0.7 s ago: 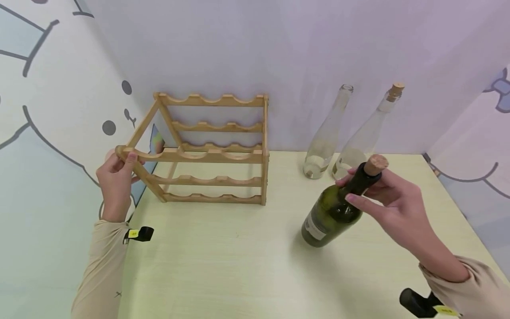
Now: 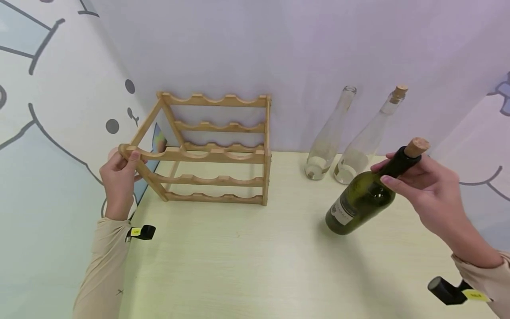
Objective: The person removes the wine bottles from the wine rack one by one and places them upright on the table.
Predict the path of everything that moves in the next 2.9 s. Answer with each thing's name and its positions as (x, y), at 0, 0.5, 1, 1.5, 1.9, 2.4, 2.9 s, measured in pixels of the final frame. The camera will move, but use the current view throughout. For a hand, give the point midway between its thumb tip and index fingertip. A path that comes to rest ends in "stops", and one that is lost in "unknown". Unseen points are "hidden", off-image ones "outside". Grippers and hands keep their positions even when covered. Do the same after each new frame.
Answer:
dark green wine bottle: (367, 196) (381, 185) (393, 172) (399, 160) (399, 155) stops
right hand: (390, 171) (404, 158) (416, 143) (420, 131) (421, 124) (422, 122) (430, 138)

